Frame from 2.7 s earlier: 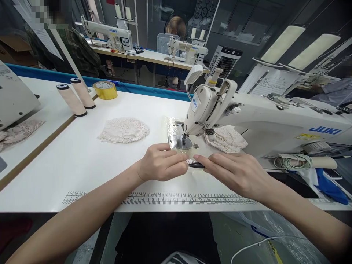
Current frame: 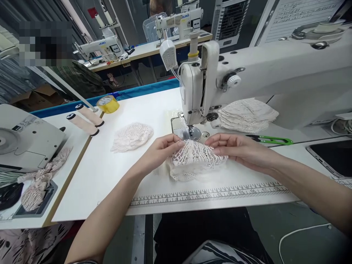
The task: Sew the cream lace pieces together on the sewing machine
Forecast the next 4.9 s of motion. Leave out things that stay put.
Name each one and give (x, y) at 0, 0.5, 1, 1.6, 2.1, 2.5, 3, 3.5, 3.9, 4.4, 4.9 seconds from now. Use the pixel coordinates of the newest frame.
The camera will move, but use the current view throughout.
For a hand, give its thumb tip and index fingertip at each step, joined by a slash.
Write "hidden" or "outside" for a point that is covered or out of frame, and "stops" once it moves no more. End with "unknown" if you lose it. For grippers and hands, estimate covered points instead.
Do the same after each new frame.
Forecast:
cream lace piece: (195, 159) (209, 159) (205, 164) (203, 161) (201, 159) (201, 164) (215, 168) (214, 163) (210, 157) (207, 152) (205, 145)
left hand: (186, 143)/(183, 149) (193, 158)/(191, 147) (192, 153)/(187, 147) (189, 149)/(191, 150) (188, 148)/(190, 151) (192, 152)/(197, 151) (191, 151)/(190, 151) (196, 155)/(198, 145) (195, 152)/(197, 143) (196, 150)/(196, 138) (197, 150)/(196, 138)
right hand: (211, 151)/(204, 145) (223, 149)/(216, 142) (192, 150)/(196, 154) (197, 149)/(196, 149) (200, 147)/(196, 146) (210, 157)/(202, 164) (198, 143)/(198, 148) (204, 141)/(200, 143) (200, 140)/(202, 139) (201, 139)/(199, 140) (205, 137)/(199, 136)

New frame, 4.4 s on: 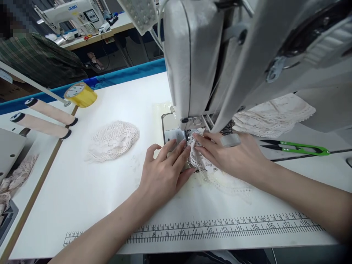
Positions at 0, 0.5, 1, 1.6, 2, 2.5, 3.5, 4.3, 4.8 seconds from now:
cream lace piece: (208, 166) (205, 157) (204, 153) (197, 139) (198, 139) (197, 146) (199, 140) (198, 140) (198, 145)
left hand: (193, 165)/(193, 147) (194, 166)/(192, 147) (192, 163)/(192, 143) (187, 148)/(189, 144) (185, 146)/(189, 148) (191, 167)/(195, 155) (187, 145)/(188, 146) (186, 154)/(190, 153) (198, 176)/(196, 156)
right hand: (199, 147)/(197, 146) (204, 145)/(197, 141) (216, 140)/(202, 141) (202, 143)/(198, 142) (203, 146)/(198, 146) (204, 153)/(197, 156) (205, 137)/(194, 141) (204, 145)/(197, 149) (209, 154)/(199, 158)

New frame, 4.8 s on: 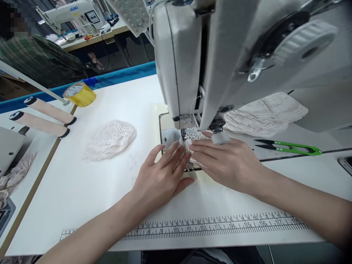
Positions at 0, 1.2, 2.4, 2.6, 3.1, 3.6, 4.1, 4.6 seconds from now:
cream lace piece: (194, 144) (193, 143) (190, 144) (191, 141) (195, 155) (177, 144) (176, 142) (173, 141)
left hand: (193, 174)/(192, 154) (191, 168)/(190, 153) (188, 157)/(188, 145) (186, 157)/(187, 145) (185, 161)/(180, 155) (178, 154)/(177, 134) (190, 167)/(188, 148) (188, 165)/(188, 149)
right hand: (203, 153)/(194, 157) (190, 156)/(191, 147) (193, 148)/(192, 144) (198, 143)/(195, 145) (215, 133)/(207, 141) (205, 148)/(191, 150) (207, 147)/(192, 150) (206, 147)/(192, 147)

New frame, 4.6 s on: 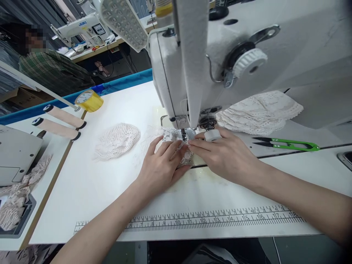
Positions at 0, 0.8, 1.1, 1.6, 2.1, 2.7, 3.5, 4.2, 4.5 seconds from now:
cream lace piece: (174, 141) (180, 144) (184, 145) (169, 143) (170, 140) (169, 139) (165, 132) (160, 130) (157, 132)
left hand: (188, 163)/(188, 148) (185, 144)/(184, 138) (183, 145)/(185, 144) (182, 160)/(189, 153) (182, 158)/(188, 150) (182, 158)/(189, 151) (181, 151)/(186, 145) (169, 145)/(174, 134) (153, 146)/(156, 150)
right hand: (204, 145)/(191, 146) (190, 135)/(192, 136) (192, 141)/(191, 144) (196, 152)/(189, 153) (194, 151)/(188, 150) (193, 151)/(188, 150) (192, 145)/(189, 143) (194, 143)/(194, 143) (191, 154)/(180, 143)

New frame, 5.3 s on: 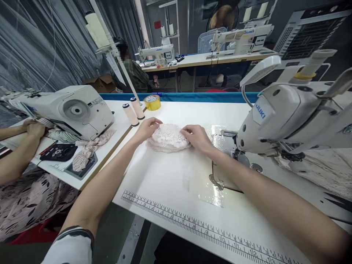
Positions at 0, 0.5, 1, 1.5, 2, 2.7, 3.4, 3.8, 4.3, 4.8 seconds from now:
cream lace piece: hidden (347, 170) (340, 163) (328, 161) (258, 192) (238, 203) (249, 199) (249, 201) (254, 201) (253, 208)
left hand: (159, 124)/(161, 124) (164, 126)/(165, 124) (200, 146)/(200, 137) (259, 184)/(268, 177) (253, 177)/(253, 179) (250, 190)/(235, 181) (241, 179)/(242, 179) (243, 179)/(244, 180) (246, 179)/(245, 182) (242, 181)/(260, 185)
right hand: (181, 130)/(181, 135) (187, 132)/(183, 128) (326, 177)/(305, 171) (332, 164)/(348, 173) (294, 218)/(293, 229) (246, 184)/(248, 186) (258, 185)/(255, 180) (258, 187)/(254, 184) (264, 187)/(254, 182) (267, 206)/(259, 210)

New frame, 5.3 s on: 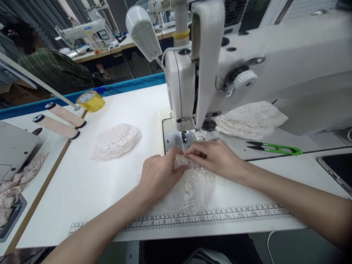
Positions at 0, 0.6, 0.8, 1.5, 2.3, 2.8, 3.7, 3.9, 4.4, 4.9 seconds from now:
cream lace piece: (188, 185) (191, 172) (191, 168) (192, 163) (191, 157) (185, 149) (188, 149) (187, 151) (185, 147) (185, 143)
left hand: (183, 163)/(180, 154) (187, 163)/(192, 153) (187, 161)/(191, 149) (190, 160)/(190, 147) (188, 158)/(188, 145) (176, 165)/(178, 167) (186, 161)/(179, 170) (182, 166)/(191, 160) (182, 163)/(191, 155) (180, 153)/(188, 146)
right hand: (188, 154)/(188, 157) (197, 144)/(199, 147) (201, 149)/(194, 150) (202, 147)/(192, 142) (203, 144)/(195, 142) (202, 155)/(203, 162) (202, 153)/(197, 157) (202, 156)/(198, 162) (202, 152)/(193, 156) (202, 143)/(197, 149)

